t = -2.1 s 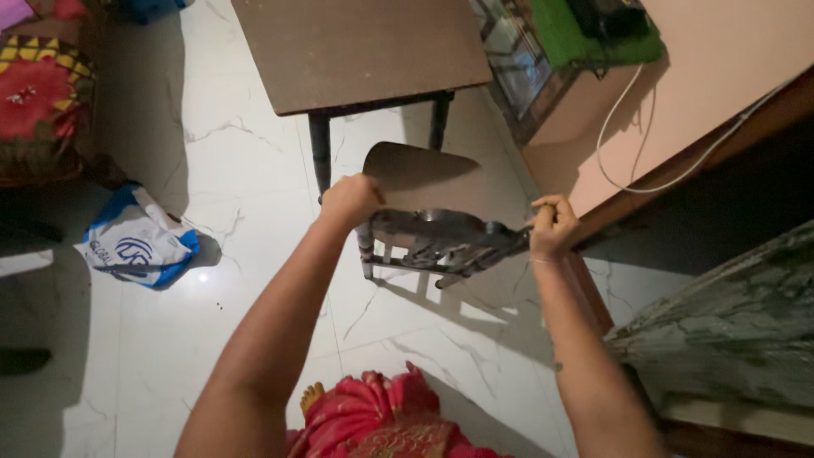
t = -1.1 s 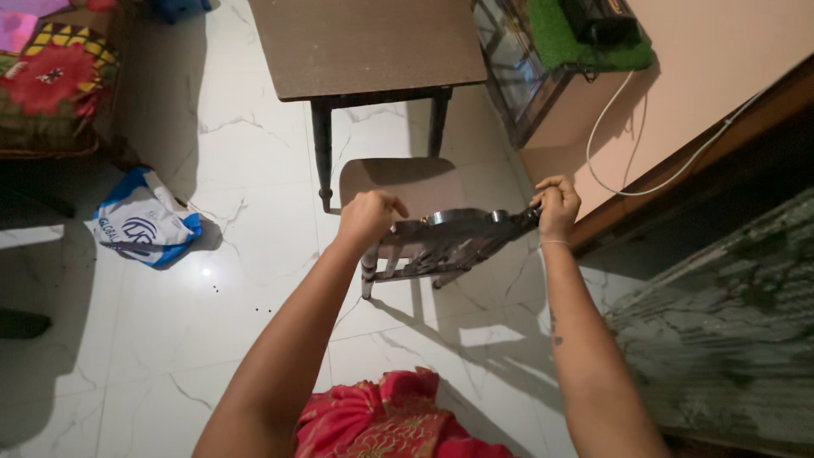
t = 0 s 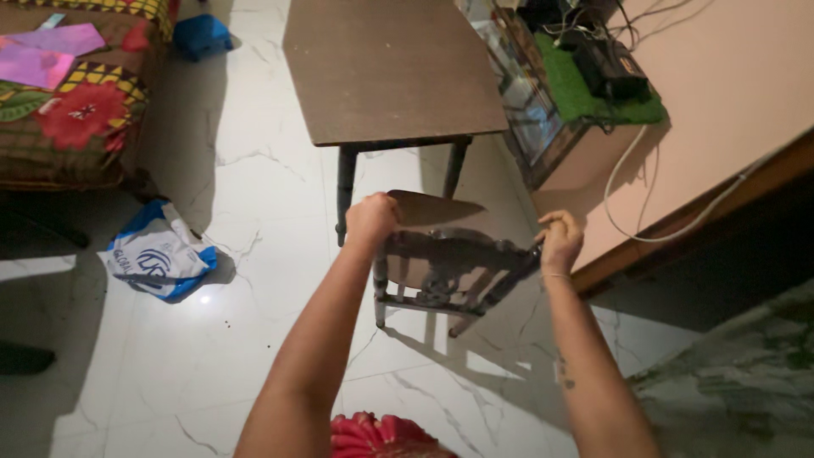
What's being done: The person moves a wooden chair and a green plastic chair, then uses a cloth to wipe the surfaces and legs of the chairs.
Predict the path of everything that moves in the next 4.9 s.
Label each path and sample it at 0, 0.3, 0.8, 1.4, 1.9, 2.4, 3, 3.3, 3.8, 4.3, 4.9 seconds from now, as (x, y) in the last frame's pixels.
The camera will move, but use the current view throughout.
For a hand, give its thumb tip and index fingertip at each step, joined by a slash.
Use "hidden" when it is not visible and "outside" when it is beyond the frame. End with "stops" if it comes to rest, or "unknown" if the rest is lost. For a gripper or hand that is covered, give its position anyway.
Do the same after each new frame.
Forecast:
dark wooden chair with carved back: (443, 258) (435, 255) (469, 247) (460, 231) (331, 258) stops
green plastic armchair: (19, 305) (19, 305) (19, 305) (19, 305) (19, 305) (19, 305) (19, 305) (19, 305) (19, 305) (19, 305) outside
left hand: (393, 214)/(399, 221) (379, 225)/(382, 227) (454, 220)/(451, 221) (279, 177)/(209, 175) (288, 348)/(267, 325) outside outside outside outside outside outside
right hand: (556, 224)/(544, 221) (543, 207)/(529, 209) (596, 188)/(581, 181) (583, 164)/(576, 158) (289, 222)/(272, 216) outside outside outside outside outside outside

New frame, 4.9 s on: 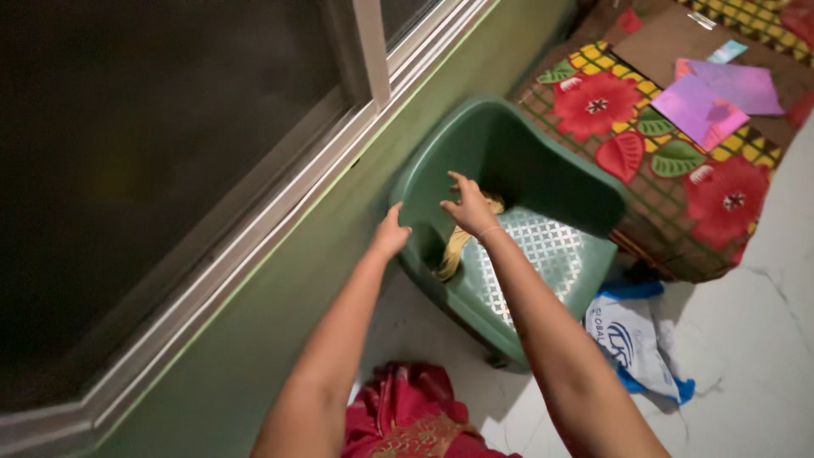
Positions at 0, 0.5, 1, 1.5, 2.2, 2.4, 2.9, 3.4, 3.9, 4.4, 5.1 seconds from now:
green plastic armchair: (511, 235) (504, 242) (504, 256) (499, 267) (504, 269) (507, 273) (532, 286) (535, 281) (526, 280) (520, 275) (517, 253)
left hand: (410, 229)/(398, 200) (408, 219)/(394, 200) (404, 234)/(390, 235) (401, 247)/(393, 218) (398, 242)/(393, 228) (403, 248)/(396, 234) (446, 269)/(439, 261) (437, 271)/(430, 260) (439, 266)/(429, 235) (439, 255)/(422, 223) (487, 305)/(500, 283)
right hand: (442, 205)/(452, 172) (424, 230)/(431, 201) (414, 236)/(426, 207) (392, 248)/(406, 220) (376, 269)/(405, 224) (380, 274)/(408, 228) (417, 301)/(447, 249) (413, 303)/(441, 257) (409, 310)/(442, 257) (422, 334)/(441, 305) (564, 428)/(594, 407)

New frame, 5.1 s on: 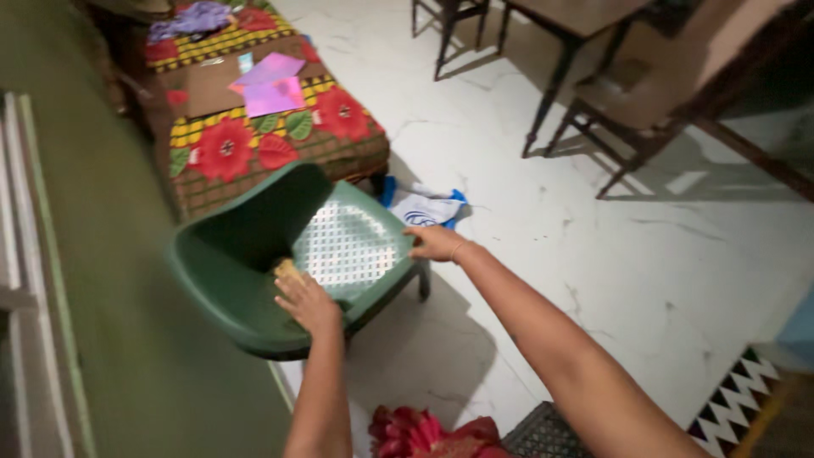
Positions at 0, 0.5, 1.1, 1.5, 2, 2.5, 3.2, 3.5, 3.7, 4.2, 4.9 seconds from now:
dark wooden chair with carved back: (642, 108) (642, 108) (642, 108) (642, 108) (642, 108) (642, 108) (633, 96) (634, 96) (634, 90) (608, 110) (599, 137)
green plastic armchair: (305, 261) (282, 263) stops
left hand: (316, 288)/(300, 270) (540, 195)/(531, 158) (568, 98)/(559, 74) (600, 61)/(595, 42) (699, 55)/(702, 33) (705, 54)/(707, 34) (757, 6)/outside (750, 10)/(746, 12) (731, 15)/(725, 24) (680, 45)/(680, 49) (639, 111)/(647, 128)
right hand: (412, 256)/(405, 232) (570, 185)/(568, 156) (621, 116)/(620, 94) (652, 59)/(654, 38) (740, 39)/(749, 19) (717, 39)/(731, 13) (741, 22)/(740, 14) (740, 33)/(737, 22) (764, 13)/(751, 10) (754, 0)/outside (741, 23)/(742, 39)

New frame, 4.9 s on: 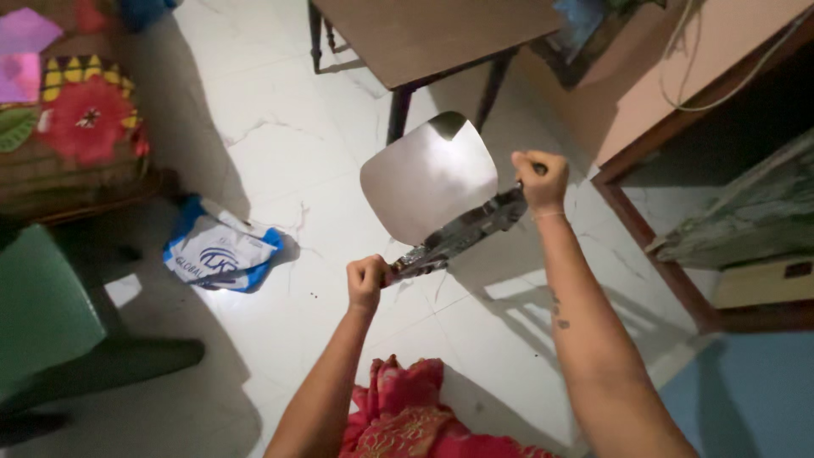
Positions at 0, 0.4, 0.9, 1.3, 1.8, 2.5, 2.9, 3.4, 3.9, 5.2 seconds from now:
dark wooden chair with carved back: (443, 210) (408, 237) (357, 244) (337, 261) (328, 252) (346, 229) (359, 222) (363, 205) (361, 190) (307, 178)
left hand: (375, 256)/(385, 281) (316, 269)/(325, 298) (211, 316)/(227, 347) (187, 360)/(207, 388) (210, 353)/(239, 377) (269, 271)/(286, 300) (295, 218)/(312, 245) (297, 180)/(316, 211) (278, 134)/(297, 163) (149, 113)/(184, 138)
right hand: (516, 154)/(520, 175) (486, 174)/(483, 195) (372, 192)/(381, 215) (346, 220)/(357, 235) (339, 184)/(353, 204) (400, 122)/(404, 142) (444, 108)/(445, 132) (450, 87)/(458, 111) (441, 73)/(446, 97) (350, 81)/(354, 102)

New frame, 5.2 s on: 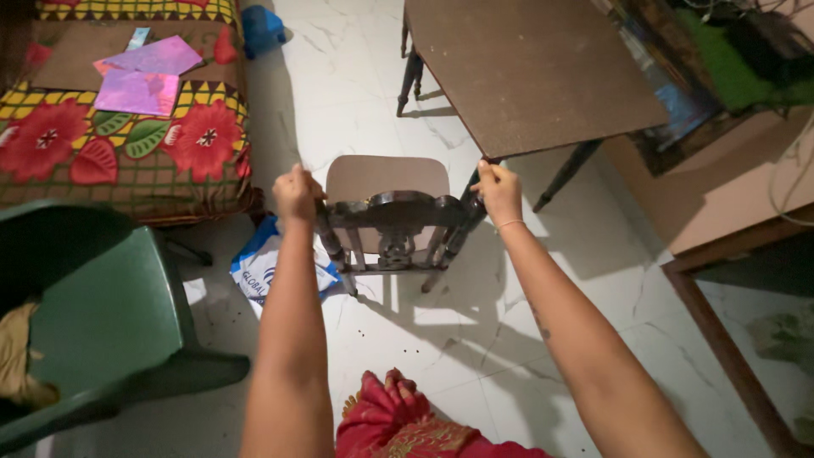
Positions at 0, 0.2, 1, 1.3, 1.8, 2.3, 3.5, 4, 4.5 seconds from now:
dark wooden chair with carved back: (392, 219) (381, 222) (348, 231) (361, 225) (393, 217) (406, 210) (404, 174) (421, 160) (425, 147)
left hand: (296, 163)/(317, 187) (266, 188)/(286, 214) (270, 252)/(292, 273) (297, 228)/(314, 249) (349, 208)/(359, 226) (359, 195)/(368, 214) (341, 134)/(352, 156) (334, 127)/(344, 153) (314, 105)/(332, 127)
right hand: (482, 162)/(477, 180) (456, 163)/(457, 182) (417, 144)/(429, 163) (437, 131)/(446, 148) (493, 141)/(495, 158) (506, 142)/(510, 162) (496, 108)/(497, 129) (489, 111)/(494, 129) (477, 106)/(484, 122)

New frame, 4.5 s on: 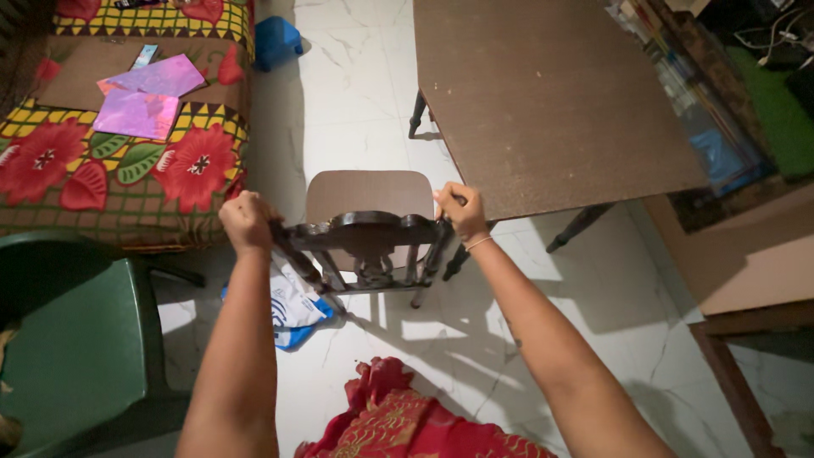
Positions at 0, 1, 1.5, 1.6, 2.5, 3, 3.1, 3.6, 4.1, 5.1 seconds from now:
dark wooden chair with carved back: (371, 238) (316, 216) (301, 216) (294, 210) (316, 198) (312, 203) (313, 203) (322, 196) (325, 192) (347, 179)
left hand: (244, 189)/(267, 211) (244, 147)/(246, 146) (236, 154)/(230, 159) (228, 157)/(218, 156) (284, 162)/(288, 160) (271, 159)/(275, 160) (273, 154)/(277, 156) (274, 134)/(279, 136) (268, 129)/(272, 131) (286, 107)/(292, 110)
right hand: (435, 193)/(444, 211) (393, 183)/(390, 181) (383, 176)/(371, 173) (370, 164)/(357, 163) (430, 140)/(422, 135) (430, 149)/(430, 151) (430, 158)/(426, 158) (433, 165)/(427, 158) (432, 164)/(425, 157) (427, 160)/(413, 153)

